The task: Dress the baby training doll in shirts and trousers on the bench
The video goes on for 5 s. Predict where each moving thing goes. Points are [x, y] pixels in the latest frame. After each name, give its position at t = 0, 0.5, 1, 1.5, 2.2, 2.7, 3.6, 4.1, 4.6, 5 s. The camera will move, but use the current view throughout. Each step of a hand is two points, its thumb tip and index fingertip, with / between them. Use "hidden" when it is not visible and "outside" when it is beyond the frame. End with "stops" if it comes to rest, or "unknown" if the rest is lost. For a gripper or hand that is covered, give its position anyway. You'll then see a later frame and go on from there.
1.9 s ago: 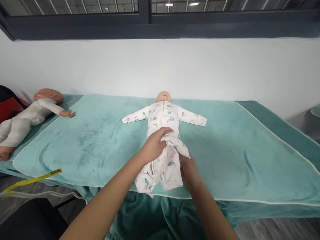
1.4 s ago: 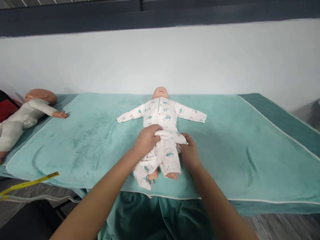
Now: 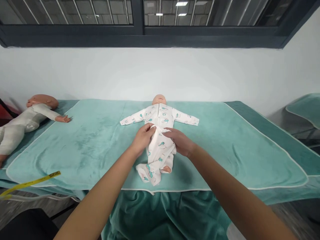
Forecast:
white patterned baby trousers: [158, 153] [157, 154] [156, 155] [156, 154] [154, 156] [162, 177] [149, 163] [149, 170] [151, 166] [149, 154]
left hand: [158, 128]/[157, 132] [159, 140]/[160, 137] [156, 131]/[158, 134] [154, 135]/[157, 133] [152, 138]/[157, 138] [154, 163]/[153, 157] [147, 146]/[148, 148] [140, 163]/[142, 154] [144, 154]/[145, 153] [144, 139]/[145, 137]
right hand: [162, 135]/[159, 135] [160, 137]/[159, 134] [155, 144]/[153, 140] [161, 140]/[160, 139] [159, 146]/[154, 140] [156, 159]/[158, 158] [154, 154]/[158, 156] [158, 160]/[158, 160] [164, 156]/[159, 154] [161, 143]/[158, 142]

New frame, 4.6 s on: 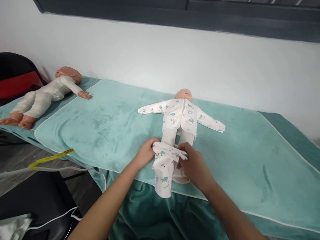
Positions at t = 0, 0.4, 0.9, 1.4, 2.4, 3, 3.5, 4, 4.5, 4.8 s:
white patterned baby trousers: [166, 165] [165, 151] [167, 145] [168, 149] [171, 148] [171, 148] [169, 150] [169, 151] [170, 149] [173, 147]
left hand: [160, 150]/[161, 149] [161, 134]/[163, 132] [160, 126]/[162, 123] [163, 127]/[166, 123] [151, 113]/[152, 114] [146, 119]/[150, 115] [158, 126]/[157, 134] [157, 136]/[158, 135] [159, 131]/[156, 130] [165, 119]/[162, 120]
right hand: [181, 158]/[176, 154] [181, 143]/[177, 141] [179, 135]/[177, 132] [177, 137]/[176, 134] [226, 132]/[225, 135] [184, 146]/[186, 147] [184, 150]/[183, 149] [180, 149]/[183, 148] [188, 138]/[190, 140] [195, 124]/[198, 126]

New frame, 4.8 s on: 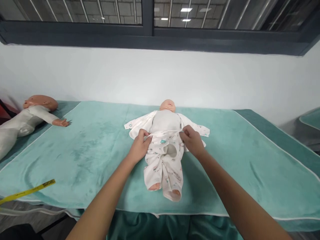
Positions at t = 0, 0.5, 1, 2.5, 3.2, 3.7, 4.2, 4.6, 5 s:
white patterned baby trousers: [164, 164] [167, 163] [168, 162] [169, 154] stops
left hand: [151, 136]/[149, 137] [156, 147]/[152, 145] [155, 141]/[150, 143] [155, 136]/[157, 131] [157, 134]/[157, 128] [159, 128]/[158, 123] [154, 123]/[153, 123] [155, 124]/[154, 127] [155, 125]/[153, 127]
right hand: [182, 135]/[185, 136] [181, 132]/[181, 127] [180, 134]/[180, 127] [181, 127]/[181, 128] [181, 133]/[183, 130] [180, 129]/[183, 125] [181, 125]/[182, 124] [180, 125]/[183, 128] [179, 119]/[182, 122]

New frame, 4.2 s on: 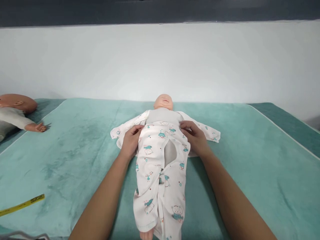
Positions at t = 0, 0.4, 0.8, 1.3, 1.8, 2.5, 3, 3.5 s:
white patterned baby trousers: [162, 175] [160, 177] [158, 172] [159, 167] [159, 170] [160, 188] [153, 212] [156, 212]
left hand: [145, 129]/[145, 129] [146, 131]/[145, 134] [146, 133]/[143, 135] [146, 119]/[143, 121] [146, 122]/[147, 119] [135, 236]/[136, 217] outside/[143, 235] outside
right hand: [181, 131]/[182, 129] [179, 132]/[182, 135] [178, 122]/[182, 126] [176, 120]/[179, 122] [177, 119]/[178, 118] outside outside outside/[184, 230]

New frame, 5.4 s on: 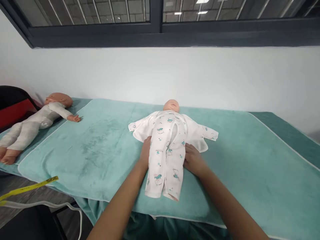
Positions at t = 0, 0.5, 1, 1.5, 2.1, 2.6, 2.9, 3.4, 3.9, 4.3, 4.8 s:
white patterned baby shirt: [170, 131] [170, 131] [171, 134] [169, 132] [170, 134] [169, 134] [169, 134] [171, 134] [171, 139] stops
left hand: [159, 144]/[159, 143] [149, 155]/[154, 155] [139, 133]/[137, 133] [137, 132]/[137, 134] [132, 130]/[132, 131] [132, 131]/[132, 132] [133, 131]/[133, 132] [168, 147]/[172, 149] [167, 111]/[171, 113] [171, 110]/[171, 112] [174, 109]/[173, 111]
right hand: [181, 156]/[177, 157] [204, 165]/[189, 159] [202, 142]/[206, 146] [169, 132]/[172, 137] [158, 120]/[161, 120] [161, 118]/[160, 117] [156, 120]/[155, 118] [174, 113]/[172, 112] [173, 116]/[176, 119] [177, 113]/[176, 115] [174, 114]/[174, 114]

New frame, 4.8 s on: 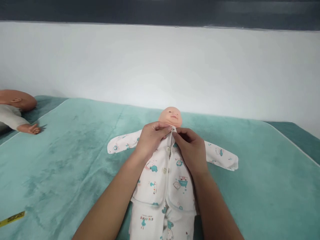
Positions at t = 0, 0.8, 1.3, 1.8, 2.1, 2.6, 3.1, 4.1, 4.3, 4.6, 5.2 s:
left hand: [175, 128]/[172, 129] [171, 129]/[170, 125] [169, 130]/[173, 128] [168, 133]/[169, 129] [162, 134]/[163, 134] [168, 150]/[165, 152] [167, 147]/[164, 151] [168, 150]/[168, 154] [167, 150]/[167, 153] [165, 149]/[165, 152] [167, 149]/[166, 145]
right hand: [174, 134]/[173, 134] [172, 137]/[172, 134] [174, 133]/[171, 131] [172, 133]/[172, 131] [175, 136]/[176, 139] [175, 151]/[177, 156] [174, 152]/[175, 154] [168, 154]/[173, 152] [171, 154]/[173, 150] stops

